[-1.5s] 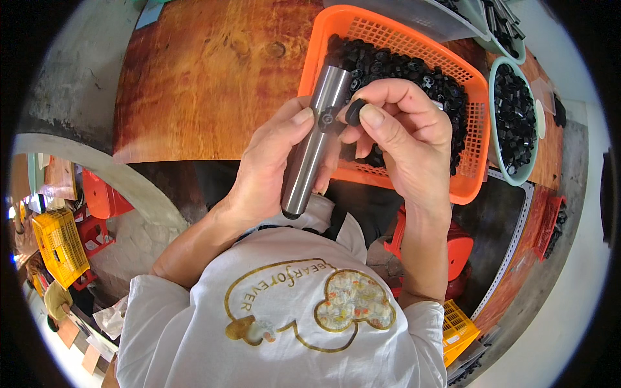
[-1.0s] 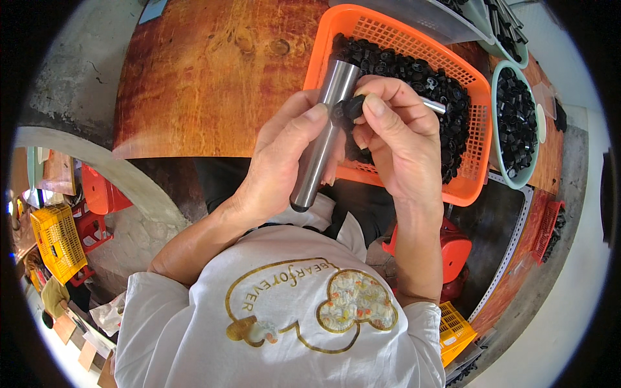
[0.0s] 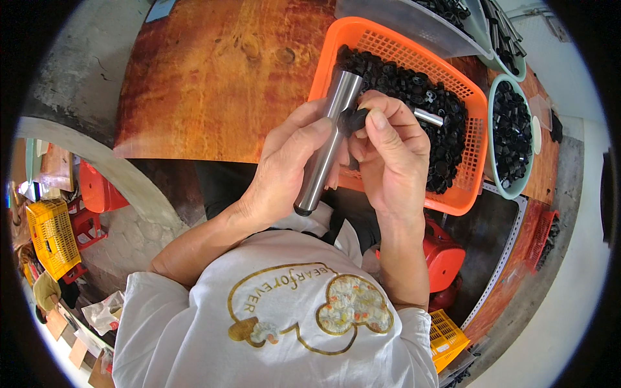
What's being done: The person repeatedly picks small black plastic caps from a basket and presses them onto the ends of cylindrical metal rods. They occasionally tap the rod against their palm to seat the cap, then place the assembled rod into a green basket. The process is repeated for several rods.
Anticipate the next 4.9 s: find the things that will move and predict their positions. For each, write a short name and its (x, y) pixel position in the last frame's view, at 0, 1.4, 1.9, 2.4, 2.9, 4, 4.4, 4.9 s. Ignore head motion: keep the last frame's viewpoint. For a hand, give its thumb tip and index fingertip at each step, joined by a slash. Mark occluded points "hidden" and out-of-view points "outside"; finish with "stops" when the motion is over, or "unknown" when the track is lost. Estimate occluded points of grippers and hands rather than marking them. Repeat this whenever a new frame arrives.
long steel tube: (327, 142) (332, 146) (331, 146) (334, 148) stops
black oval button cap: (356, 120) (347, 128) (345, 129) (349, 136) (349, 140) hidden hidden hidden
left hand: (323, 117)/(344, 115) (336, 132)/(348, 115) (336, 140)/(342, 103) (343, 151)/(340, 100) (342, 158)/(345, 103) (340, 162)/(342, 106) (331, 155)/(329, 104) (333, 162)/(334, 104)
right hand: (378, 110)/(369, 110) (355, 126)/(370, 102) (354, 127)/(363, 104) (362, 135)/(371, 110) (359, 138)/(367, 115) (364, 135)/(337, 122) (355, 133)/(327, 124) (355, 140)/(327, 130)

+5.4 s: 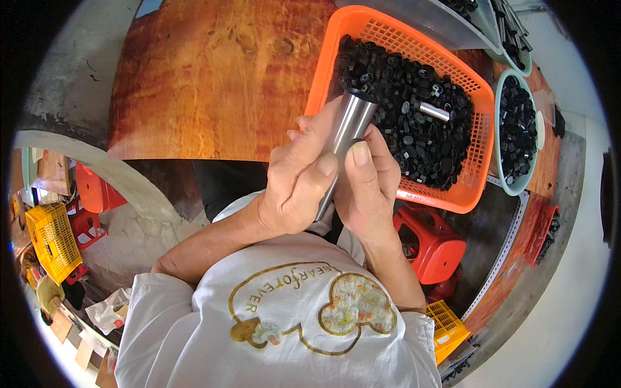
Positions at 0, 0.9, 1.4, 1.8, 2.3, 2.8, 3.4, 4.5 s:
long steel tube: (339, 153) (339, 157) (335, 158) (335, 160) (330, 143) (324, 148) (318, 153) (332, 150)
left hand: (325, 164)/(338, 104) (349, 170)/(341, 104) (348, 181)/(338, 109) (344, 190)/(338, 114) (303, 133)/(338, 103) (320, 157)/(338, 100) (331, 172)/(327, 113) (319, 115)/(341, 110)
right hand: (356, 145)/(329, 132) (341, 156)/(335, 129) (328, 165)/(329, 136) (328, 170)/(328, 139) (315, 159)/(328, 124) (311, 168)/(316, 143) (314, 173)/(310, 139) (331, 164)/(319, 134)

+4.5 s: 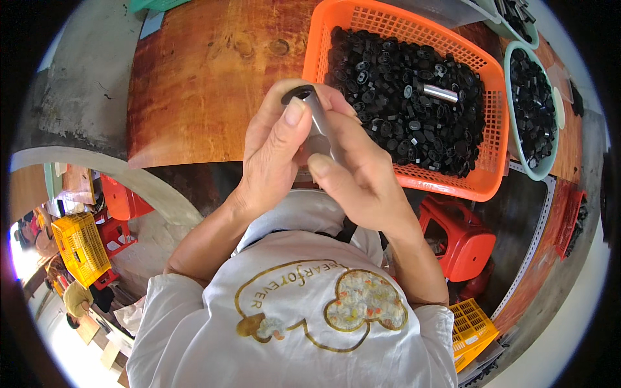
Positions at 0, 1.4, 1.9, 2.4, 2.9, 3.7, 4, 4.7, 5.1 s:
long steel tube: (319, 139) (331, 112) (309, 122) (301, 115) (317, 120) (321, 117) (307, 126) (329, 134) (346, 152)
black oval button cap: hidden hidden hidden hidden (328, 107) (322, 99) (300, 96) hidden hidden
black round end cap: hidden hidden hidden hidden hidden hidden hidden (411, 102) (428, 108)
left hand: (295, 104)/(326, 98) (320, 96)/(337, 83) (317, 160)/(314, 103) (317, 84)/(328, 79) (327, 79)/(340, 89) (365, 103)/(350, 93) (337, 92)/(342, 88) (331, 91)/(363, 100) (376, 170)/(385, 129)
right hand: (317, 153)/(309, 125) (329, 145)/(331, 97) (301, 159)/(307, 123) (438, 142)/(436, 134) (533, 78)/(536, 75) (378, 119)/(376, 83) (365, 132)/(361, 84) (409, 124)/(420, 83) (440, 126)/(433, 82)

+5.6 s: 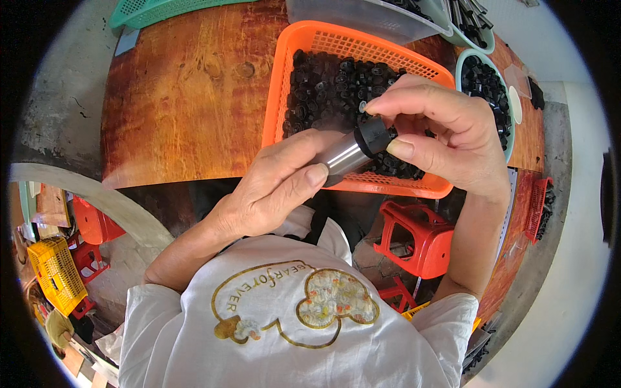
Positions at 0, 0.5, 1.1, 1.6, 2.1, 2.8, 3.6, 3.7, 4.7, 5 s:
long steel tube: (322, 167) (323, 172) stops
black round end cap: (374, 136) (383, 149) (387, 157) (387, 161) (391, 159) (385, 160) (385, 156) (385, 156) (384, 166) (376, 165)
left hand: (336, 173)/(349, 142) (334, 184)/(352, 148) (336, 191)/(355, 154) (345, 200)/(358, 151) (346, 199)/(356, 151) (346, 197)/(358, 151) (346, 194)/(359, 149) (346, 194)/(359, 149) (351, 205)/(365, 155) (349, 197)/(358, 149)
right hand: (396, 149)/(375, 113) (409, 165)/(387, 123) (412, 175)/(386, 131) (406, 175)/(379, 138) (403, 179)/(382, 135) (395, 179)/(377, 137) (386, 188)/(381, 129) (386, 189)/(379, 127) (400, 156)/(347, 107) (382, 143)/(334, 116)

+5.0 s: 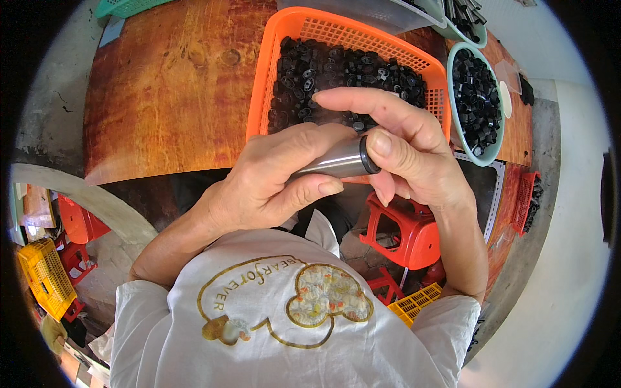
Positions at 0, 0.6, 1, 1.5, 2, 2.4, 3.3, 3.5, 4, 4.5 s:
long steel tube: (315, 165) (313, 157) (315, 165) (315, 152) (322, 161) (321, 166) (318, 153) stops
black round end cap: (370, 154) (367, 134) (374, 150) (372, 128) (382, 152) (375, 161) (371, 133) (375, 135) stops
left hand: (341, 188)/(350, 137) (337, 177)/(349, 134) (341, 185)/(359, 145) (343, 171)/(346, 125) (347, 190)/(358, 136) (346, 193)/(360, 140) (345, 172)/(356, 131) (345, 174)/(356, 135) (345, 171)/(357, 129) (348, 176)/(358, 132)
right hand: (378, 130)/(325, 103) (365, 157)/(361, 115) (369, 173)/(364, 126) (369, 149)/(369, 108) (429, 135)/(355, 71) (384, 144)/(319, 118) (367, 156)/(365, 119) (374, 156)/(370, 120) (387, 155)/(375, 108) (385, 163)/(370, 113)

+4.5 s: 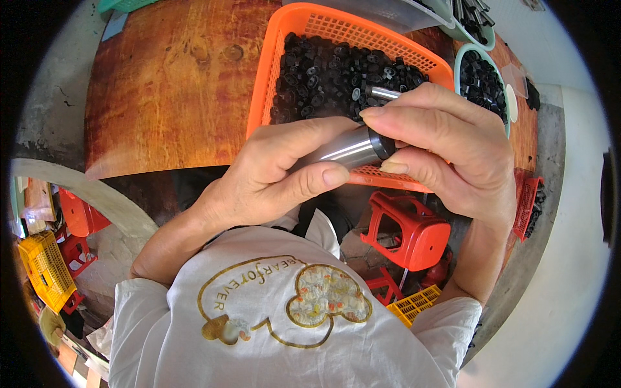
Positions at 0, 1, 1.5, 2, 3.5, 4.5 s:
long steel tube: (320, 157) (323, 144) (318, 146) (321, 152) (328, 135) (330, 138)
black round end cap: (382, 141) (385, 121) (381, 124) (384, 135) hidden hidden
left hand: (349, 180)/(362, 134) (351, 168)/(362, 116) (349, 172)/(356, 116) (351, 177)/(358, 121) (354, 159)/(361, 107) (303, 90)/(311, 50)
right hand: (389, 166)/(374, 114) (390, 142)/(385, 94) (393, 142)/(380, 98) (389, 157)/(384, 99) (370, 140)/(366, 78) (413, 114)/(385, 105)

